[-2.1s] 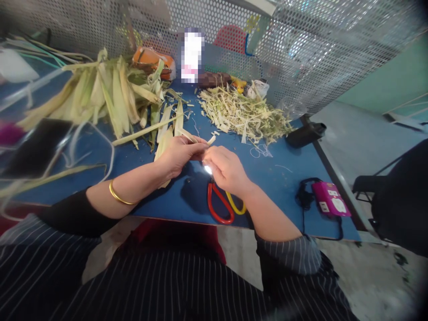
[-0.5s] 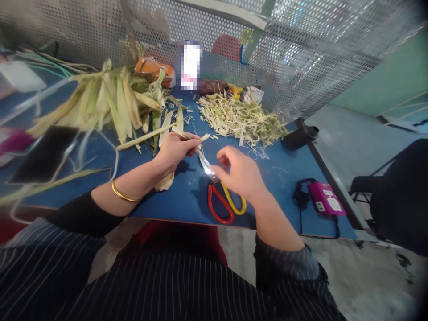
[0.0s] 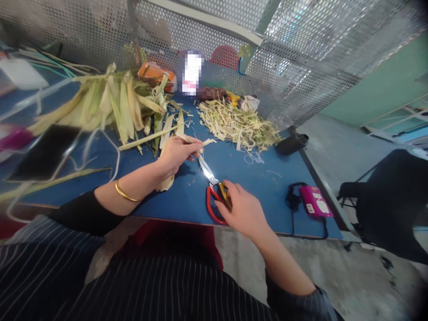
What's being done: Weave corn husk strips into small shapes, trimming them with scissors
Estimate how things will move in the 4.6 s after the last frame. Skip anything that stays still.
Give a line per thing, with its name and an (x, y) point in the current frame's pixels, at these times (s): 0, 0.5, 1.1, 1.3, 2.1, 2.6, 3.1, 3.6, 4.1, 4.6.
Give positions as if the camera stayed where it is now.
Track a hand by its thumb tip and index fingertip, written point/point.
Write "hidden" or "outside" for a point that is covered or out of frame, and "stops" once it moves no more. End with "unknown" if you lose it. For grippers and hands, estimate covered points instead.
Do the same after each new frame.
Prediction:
scissors with red and yellow handles: (215, 188) (246, 182) (254, 182) stops
small woven corn husk shape: (200, 145) (204, 149) (203, 146) (204, 147) (211, 156) (204, 149) (209, 155) (204, 149) (207, 164) (206, 175)
left hand: (204, 145)/(203, 145) (208, 147)/(206, 146) (205, 144)/(206, 143) (206, 147)/(206, 143) (215, 159)/(213, 155) (205, 151)/(203, 151) (213, 157)/(211, 154) (206, 148)/(203, 148) (210, 153)/(207, 153) (207, 174)/(209, 173)
right hand: (221, 200)/(224, 182) (246, 181)/(249, 174) (208, 153)/(207, 157) (210, 153)/(208, 157) (214, 154)/(213, 157) (211, 154)/(208, 157) (212, 155)/(211, 158) (209, 154)/(206, 158) (214, 156)/(211, 158) (210, 162)/(208, 164)

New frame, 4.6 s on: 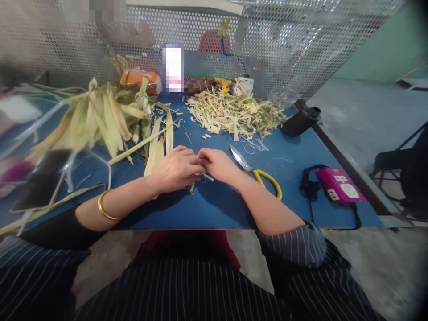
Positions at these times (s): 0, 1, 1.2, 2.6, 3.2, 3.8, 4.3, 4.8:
small woven corn husk shape: (199, 177) (193, 171) (193, 171) (195, 170) (195, 168) stops
left hand: (199, 175)/(203, 173) (198, 156)/(193, 162) (199, 159)/(195, 163) (197, 160)/(196, 166) (198, 160)/(196, 158) (192, 161)/(196, 161) stops
right hand: (202, 161)/(200, 164) (199, 158)/(198, 160) (201, 162)/(201, 164) (200, 161)/(200, 162) (198, 162)/(198, 163) (204, 160)/(194, 156) (199, 157)/(195, 158) (199, 160)/(194, 159)

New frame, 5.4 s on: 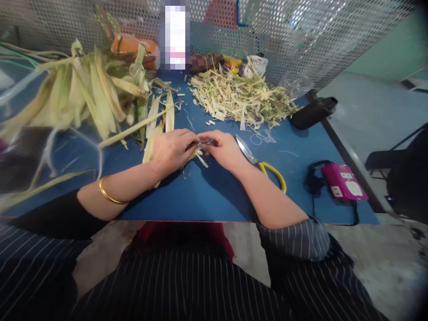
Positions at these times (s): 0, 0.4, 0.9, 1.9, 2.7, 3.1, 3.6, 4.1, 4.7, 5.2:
small woven corn husk shape: (198, 153) (199, 152) (195, 149) (198, 145) (194, 141) (195, 143) (195, 148) (194, 149) (200, 136) (200, 139)
left hand: (196, 143)/(198, 144) (196, 142)/(197, 143) (194, 140)/(196, 141) (194, 140)/(199, 141) (190, 135)/(190, 138) (188, 134)/(187, 137) (197, 133)/(193, 138) (196, 135)/(194, 139) (190, 120)/(186, 106) (191, 124)/(195, 140)
right hand: (201, 146)/(196, 140) (204, 142)/(204, 145) (211, 138)/(209, 141) (204, 140)/(202, 141) (210, 132)/(211, 137) (205, 138)/(208, 142) (207, 138)/(208, 143) (204, 141)/(205, 144) (209, 132)/(207, 134) (209, 130)/(206, 134)

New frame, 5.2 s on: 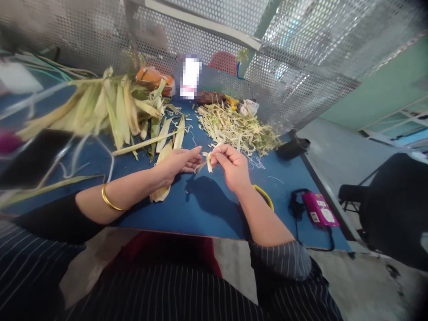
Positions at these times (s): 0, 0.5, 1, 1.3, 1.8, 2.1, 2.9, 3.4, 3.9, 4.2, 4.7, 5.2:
scissors with red and yellow handles: (261, 192) (261, 192) (261, 192) (261, 192) (245, 185) (234, 198) (217, 199) (215, 195) stops
small woven corn husk shape: (207, 159) (196, 157) (195, 160) (191, 156) (193, 155) stops
left hand: (202, 146)/(201, 159) (204, 156)/(201, 158) (200, 160)/(199, 166) (197, 153)/(195, 158) (198, 149)/(198, 156) stops
right hand: (216, 153)/(213, 155) (213, 154)/(210, 156) (220, 149)/(219, 149) (250, 180)/(252, 174) (252, 198)/(255, 180) (247, 209)/(225, 193) (216, 203)/(212, 195) (209, 198)/(206, 190) (207, 198)/(206, 198) (205, 197)/(206, 197) (206, 202)/(206, 193) (207, 198)/(206, 191)

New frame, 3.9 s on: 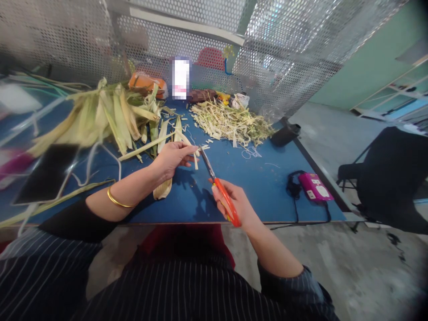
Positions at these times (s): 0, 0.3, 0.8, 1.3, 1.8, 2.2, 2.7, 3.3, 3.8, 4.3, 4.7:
scissors with red and yellow handles: (217, 183) (216, 183) (216, 184) (217, 183) (236, 180) (228, 182) (223, 182) (226, 181) (232, 183) (222, 190) (221, 186)
small woven corn husk shape: (196, 152) (196, 152) (195, 153) (196, 153) (199, 152) (201, 153) (203, 162) (203, 159) (199, 144) (194, 140) (196, 143)
left hand: (198, 147)/(195, 151) (199, 147)/(196, 150) (198, 148)/(196, 150) (199, 147)/(196, 150) (200, 152)/(201, 150) (202, 154)/(202, 152) (203, 162)/(207, 160) (205, 160)/(206, 158) (196, 143)/(196, 142) (193, 141)/(189, 138) (195, 143)/(193, 141)
right hand: (211, 187)/(210, 189) (209, 187)/(210, 188) (210, 191)/(209, 185) (211, 188)/(210, 183) (234, 184)/(228, 175) (222, 196)/(227, 175) (221, 191)/(222, 174) (223, 190)/(224, 175) (225, 199)/(226, 177) (216, 206)/(219, 186) (214, 197)/(217, 180)

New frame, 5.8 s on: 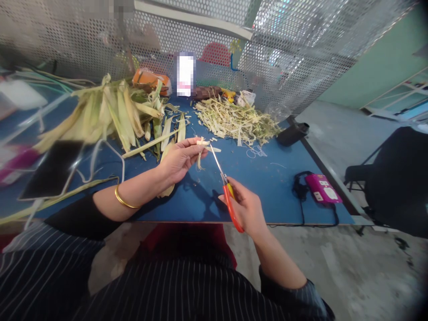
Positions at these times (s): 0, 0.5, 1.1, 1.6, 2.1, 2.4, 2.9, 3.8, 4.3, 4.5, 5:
scissors with red and yellow handles: (226, 185) (227, 190) (224, 186) (221, 186) (232, 186) (238, 184) stops
small woven corn husk shape: (202, 144) (203, 145) (204, 146) (205, 146) (205, 145) (205, 148) (201, 150) (203, 151) (203, 155) stops
left hand: (205, 147)/(202, 142) (206, 147)/(201, 142) (208, 150)/(201, 144) (208, 152)/(202, 146) (206, 149)/(206, 141) (208, 153)/(203, 138) (201, 155)/(204, 138) (204, 155)/(205, 150) (205, 156)/(206, 156) stops
right hand: (219, 197)/(221, 180) (219, 206)/(222, 183) (217, 200)/(219, 183) (213, 196)/(214, 184) (223, 201)/(226, 181) (231, 197)/(238, 175) (232, 195)/(239, 173) (235, 195)/(242, 176) stops

